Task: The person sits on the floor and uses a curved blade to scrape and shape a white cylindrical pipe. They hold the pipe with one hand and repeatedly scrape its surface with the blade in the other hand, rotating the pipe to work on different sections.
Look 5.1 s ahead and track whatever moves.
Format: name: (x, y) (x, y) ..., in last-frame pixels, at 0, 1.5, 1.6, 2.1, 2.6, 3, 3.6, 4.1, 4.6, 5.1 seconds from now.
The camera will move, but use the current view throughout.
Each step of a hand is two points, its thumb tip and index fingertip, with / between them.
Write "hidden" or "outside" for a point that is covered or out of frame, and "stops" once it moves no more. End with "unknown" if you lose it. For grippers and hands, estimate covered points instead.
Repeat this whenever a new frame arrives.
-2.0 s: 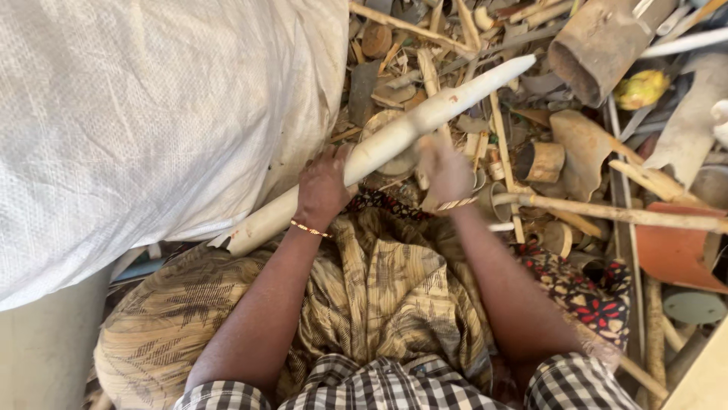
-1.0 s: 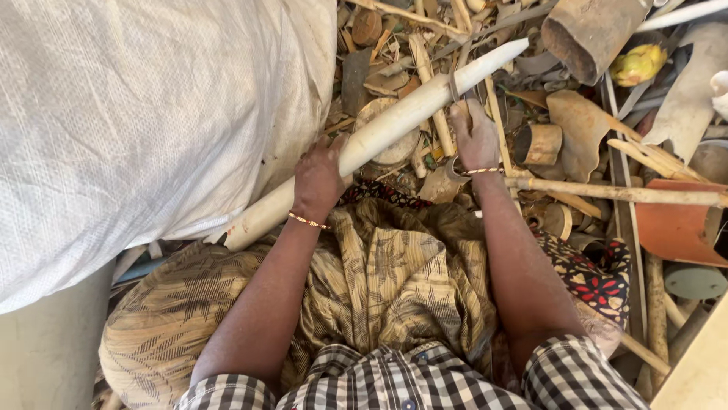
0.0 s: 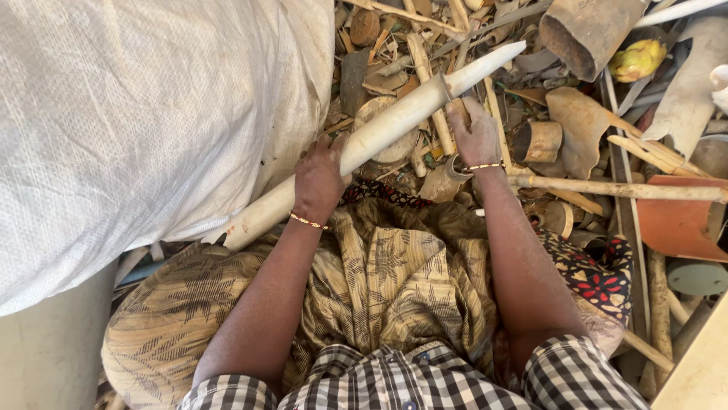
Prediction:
white plastic pipe: (371, 139) (371, 143) (370, 141) (374, 139) (376, 136) (380, 135) (389, 113) (387, 105) (396, 94) (411, 100)
curved knife with wooden handle: (450, 99) (435, 112) (417, 123) (394, 139) (484, 75) (508, 71) (531, 63) (527, 68) (478, 87) (448, 126)
left hand: (343, 180)/(342, 135) (362, 176)/(339, 147) (363, 175)/(339, 147) (364, 172)/(341, 141) (367, 169)/(343, 140) (367, 168)/(345, 142) (368, 158)/(346, 119) (367, 152)/(342, 117) (370, 146)/(343, 111) (386, 155)/(361, 116)
right hand: (451, 109)/(455, 112) (419, 132)/(419, 144) (417, 132)/(413, 139) (409, 147)/(408, 143) (486, 87)/(475, 100) (502, 81)/(495, 85) (528, 71)/(516, 72) (507, 78)/(505, 81) (454, 124)/(461, 113) (432, 148)/(430, 133)

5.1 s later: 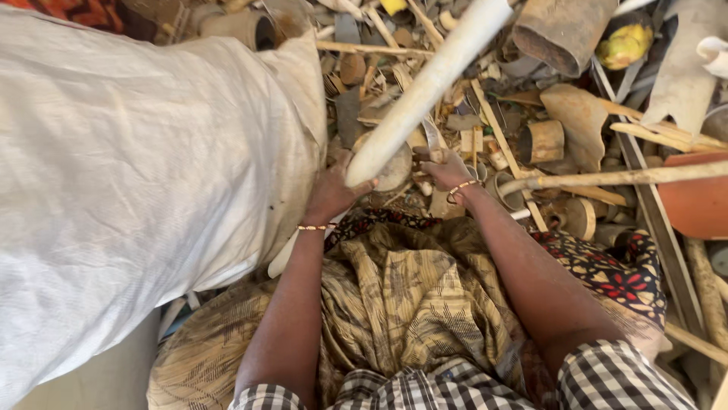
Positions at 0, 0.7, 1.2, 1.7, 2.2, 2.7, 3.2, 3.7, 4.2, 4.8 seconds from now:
white plastic pipe: (392, 131) (400, 129) (397, 126) (368, 163) (372, 162) (372, 158) (375, 160) (372, 149) (375, 159) (371, 163)
curved knife with wooden handle: (436, 146) (439, 147) (533, 89) (431, 117) (417, 138) (410, 136) (380, 172) (397, 143) (392, 158) (400, 151)
left hand: (379, 186)/(350, 154) (383, 184)/(361, 154) (380, 181)/(352, 152) (361, 200)/(336, 165) (363, 201)/(344, 164) (362, 198)/(344, 161) (359, 193)/(345, 161) (366, 194)/(343, 157) (367, 201)/(349, 160) (369, 195)/(347, 158)
right hand: (425, 169)/(421, 156) (424, 167)/(420, 155) (501, 89)/(510, 87) (439, 121)/(445, 124) (420, 155)/(418, 160) (409, 149)/(412, 157) (398, 165)/(396, 163) (405, 162)/(407, 159) (390, 171)/(393, 155) (411, 161)/(408, 164)

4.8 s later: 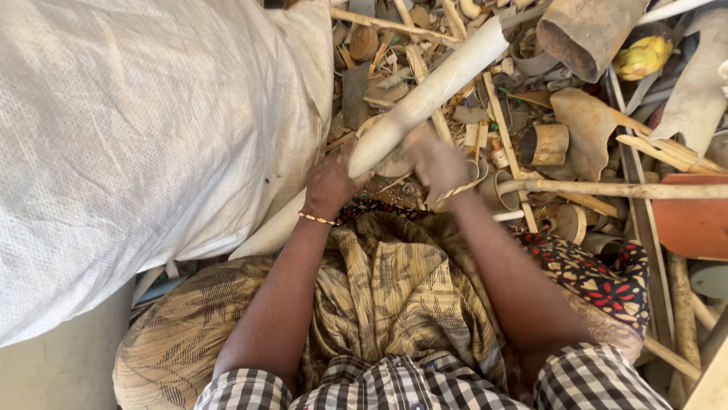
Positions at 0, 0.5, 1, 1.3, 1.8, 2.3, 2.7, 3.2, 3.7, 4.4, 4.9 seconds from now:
curved knife with wooden handle: (407, 134) (411, 126) (420, 118) (415, 124) (407, 131) (414, 121) (404, 133) (436, 108) (415, 126) (398, 143) (424, 118)
left hand: (370, 177)/(351, 136) (365, 182)/(350, 140) (365, 182)/(350, 138) (361, 178)/(351, 136) (364, 181)/(350, 140) (365, 180)/(351, 139) (364, 181)/(352, 138) (360, 184)/(354, 140) (357, 179)/(350, 157) stops
right hand: (417, 147)/(414, 150) (415, 142)/(415, 137) (418, 127)/(412, 125) (414, 135)/(407, 135) (413, 130)/(419, 132) (417, 130)/(423, 137) (406, 137)/(412, 143) (426, 127)/(436, 150) (419, 132)/(420, 134) (403, 143)/(413, 155) (414, 134)/(420, 139)

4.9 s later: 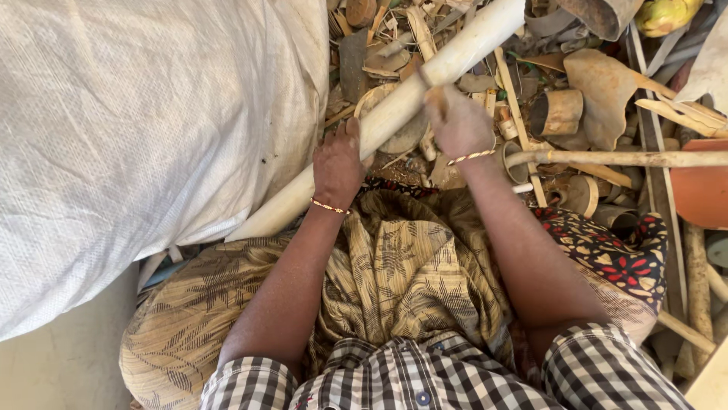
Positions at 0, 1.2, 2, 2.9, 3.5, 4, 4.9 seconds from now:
white plastic pipe: (384, 118) (377, 119) (390, 108) (372, 128) (370, 128) (372, 127) (375, 124)
curved knife with wooden handle: (430, 89) (447, 82) (516, 37) (469, 68) (449, 85) (447, 85) (441, 87)
left hand: (364, 161)/(351, 133) (366, 159)/(347, 123) (384, 155)/(365, 102) (375, 161)/(351, 120) stops
right hand: (418, 108)/(424, 113) (460, 83)/(464, 96) (520, 45)/(507, 56) (459, 82)/(463, 95) (458, 89)/(462, 98) (459, 78)/(465, 73) (433, 107)/(443, 113)

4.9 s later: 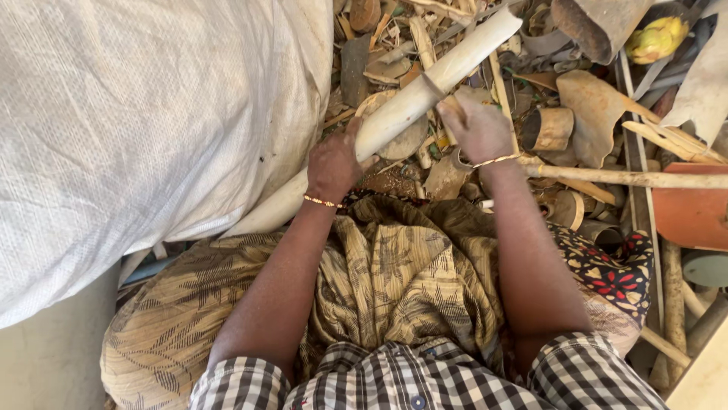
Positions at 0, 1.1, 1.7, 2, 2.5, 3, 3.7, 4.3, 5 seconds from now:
white plastic pipe: (377, 129) (381, 119) (402, 109) (396, 122) (409, 111) (420, 94) (424, 94) (426, 103) (405, 105)
curved knife with wooden handle: (442, 97) (408, 123) (427, 105) (429, 107) (438, 100) (407, 117) (389, 134) (424, 119) (421, 107)
left hand: (374, 163)/(355, 119) (382, 162)/(353, 120) (375, 157)/(369, 104) (382, 164)/(364, 112) (370, 175)/(344, 132) (355, 173)/(329, 148) (355, 168)/(336, 144) (353, 176)/(342, 134) (359, 185)/(344, 152)
right hand: (434, 115)/(442, 122) (415, 138)/(417, 116) (424, 117)/(434, 105) (424, 117)/(438, 118) (439, 106)/(455, 96) (413, 129)/(415, 122) (392, 138)/(400, 140) (419, 116)/(424, 123) (433, 109)/(422, 130)

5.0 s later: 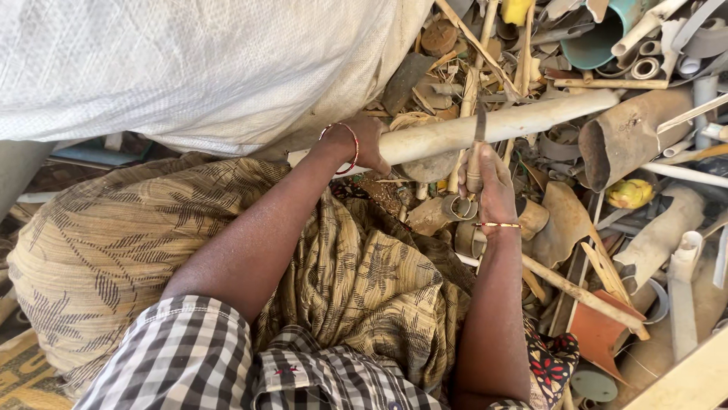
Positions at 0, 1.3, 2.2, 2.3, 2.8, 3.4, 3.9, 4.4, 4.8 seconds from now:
white plastic pipe: (455, 133) (447, 127) (443, 129) (444, 135) (448, 134) (467, 137) (460, 149) (486, 152) (496, 133)
curved knife with wooden handle: (479, 140) (456, 144) (454, 145) (434, 151) (464, 149) (445, 147) (456, 141) (474, 142) (464, 146)
left hand: (382, 176)/(379, 142) (377, 172)/(373, 138) (371, 165)/(374, 131) (372, 166)/(376, 129) (377, 165)/(378, 133) (383, 157)/(394, 119) (388, 161)/(413, 114) (372, 166)/(369, 129) (385, 166)/(390, 125)
right hand: (490, 146)/(467, 158) (442, 163)/(445, 165) (449, 177)/(456, 165) (447, 172)/(454, 165) (445, 161)/(450, 163) (447, 162)/(446, 166) (453, 150)/(449, 160) (473, 148)/(470, 156) (460, 153)/(460, 152)

